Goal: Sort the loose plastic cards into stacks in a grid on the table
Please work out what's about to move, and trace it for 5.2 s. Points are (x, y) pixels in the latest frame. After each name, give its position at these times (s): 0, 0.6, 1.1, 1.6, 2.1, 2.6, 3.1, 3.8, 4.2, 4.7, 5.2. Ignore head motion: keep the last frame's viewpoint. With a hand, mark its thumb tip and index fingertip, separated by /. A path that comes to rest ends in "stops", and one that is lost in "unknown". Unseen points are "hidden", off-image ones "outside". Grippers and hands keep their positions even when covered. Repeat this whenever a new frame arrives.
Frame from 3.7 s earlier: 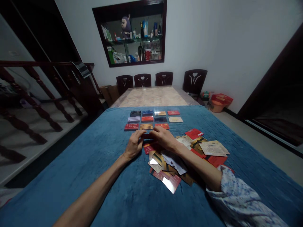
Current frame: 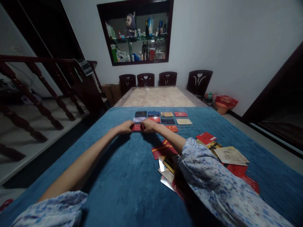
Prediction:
pale lavender printed card: (192, 171) (192, 171) (192, 171) (192, 171) (192, 171) (194, 170) (193, 170) (188, 162) (187, 159) (188, 159) (191, 158)
left hand: (130, 131)/(135, 129) (130, 132)/(135, 129) (130, 132)/(136, 127) (132, 134)/(139, 125) (152, 140)/(159, 132) (175, 158)/(180, 155) (180, 164)/(184, 161) (183, 166)/(180, 162) (180, 168)/(178, 162) (179, 168)/(177, 165) (178, 163)/(178, 165)
right hand: (144, 130)/(143, 130) (144, 131)/(142, 130) (146, 130)/(143, 125) (159, 128)/(156, 126) (174, 136)/(173, 137) (188, 153)/(184, 155) (195, 161)/(180, 158) (184, 159)/(184, 152) (183, 160)/(187, 154) (188, 166)/(184, 157) (191, 159)/(187, 157)

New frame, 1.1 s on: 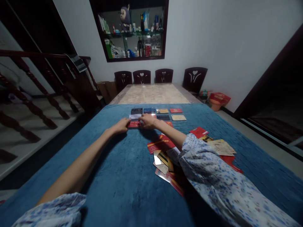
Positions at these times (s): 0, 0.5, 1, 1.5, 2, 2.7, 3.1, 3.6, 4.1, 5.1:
pale lavender printed card: (182, 160) (182, 160) (182, 160) (182, 160) (181, 160) (176, 152) (175, 149) (176, 150) (177, 148) (174, 146)
left hand: (126, 129)/(132, 124) (128, 131)/(134, 122) (148, 136)/(154, 129) (169, 152)/(174, 150) (174, 157)/(177, 154) (176, 159)/(173, 156) (174, 161)/(172, 155) (172, 161)/(171, 159) (171, 157)/(171, 158) (164, 149)/(171, 140)
right hand: (142, 126)/(139, 122) (155, 125)/(151, 123) (169, 132)/(167, 133) (181, 147)/(178, 149) (187, 154)/(174, 152) (177, 153)/(177, 146) (177, 154)/(180, 148) (181, 159)/(178, 151) (184, 152)/(180, 151) (183, 149)/(176, 138)

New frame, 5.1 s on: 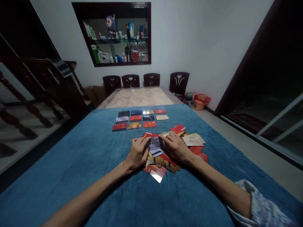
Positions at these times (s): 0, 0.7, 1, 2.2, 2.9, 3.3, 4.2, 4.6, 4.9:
pale lavender printed card: (155, 143) (155, 143) (155, 143) (146, 138) (131, 128) (125, 123) (121, 119) stops
left hand: (147, 147)/(152, 138) (147, 151)/(152, 138) (148, 150)/(151, 139) (141, 144)/(143, 136) (126, 133)/(129, 127) (121, 128)/(124, 124) (117, 123)/(119, 120) stops
right hand: (164, 145)/(157, 136) (161, 147)/(157, 135) (161, 147)/(157, 137) (153, 145)/(151, 135) (138, 134)/(138, 127) (132, 128)/(133, 123) (126, 122)/(128, 120) stops

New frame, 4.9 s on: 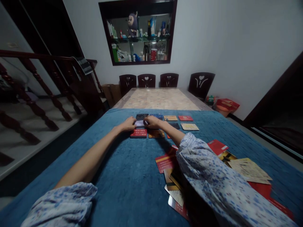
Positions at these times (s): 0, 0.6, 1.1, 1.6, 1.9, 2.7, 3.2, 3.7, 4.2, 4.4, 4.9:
red card with gold stripe and lettering: (166, 163) (166, 163) (166, 163) (166, 163) (166, 163) (167, 162) (166, 162) (164, 160) (164, 154) (163, 154) (163, 151)
left hand: (135, 126)/(137, 125) (135, 126)/(138, 123) (134, 123)/(136, 120) (138, 126)/(139, 128) (144, 133)/(145, 136) (159, 161)/(161, 161) (159, 169)/(163, 162) (157, 162)/(159, 159) (153, 154)/(157, 154) (153, 153)/(156, 153) (152, 151)/(154, 151)
right hand: (146, 126)/(144, 125) (146, 126)/(144, 125) (150, 124)/(148, 121) (161, 126)/(160, 129) (169, 133)/(167, 135) (172, 156)/(172, 156) (172, 157)/(168, 157) (171, 161)/(167, 157) (172, 151)/(168, 151) (172, 151)/(170, 153) (171, 148)/(168, 147)

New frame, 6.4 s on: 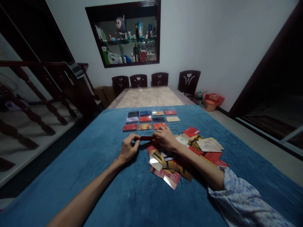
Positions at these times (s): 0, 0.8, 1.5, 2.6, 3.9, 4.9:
red card with gold stripe and lettering: (147, 137) (145, 139) (145, 139) (147, 140) (132, 129) (128, 127)
left hand: (138, 140)/(140, 140) (137, 141)/(140, 133) (140, 144)/(142, 134) (142, 147)/(144, 137) (128, 135)/(131, 128) (124, 131)/(128, 129)
right hand: (154, 139)/(152, 138) (154, 140)/(149, 135) (153, 143)/(149, 133) (155, 145)/(153, 137) (139, 135)/(139, 128) (136, 131)/(137, 128)

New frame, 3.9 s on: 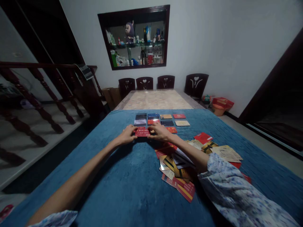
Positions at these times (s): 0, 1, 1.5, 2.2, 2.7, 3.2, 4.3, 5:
lavender card with black stripe: (184, 161) (184, 161) (184, 161) (184, 161) (184, 161) (184, 161) (192, 158) (192, 158)
left hand: (136, 137)/(140, 130) (132, 133)/(136, 131) (132, 134)/(136, 132) (132, 134)/(137, 130) (131, 131)/(134, 127) (146, 134)/(148, 135) (178, 155)/(183, 152) (178, 157)/(183, 153)
right hand: (148, 138)/(147, 131) (143, 133)/(145, 131) (144, 134)/(143, 131) (146, 134)/(142, 126) (157, 129)/(154, 127) (173, 132)/(172, 135) (192, 156)/(191, 153) (191, 167)/(188, 156)

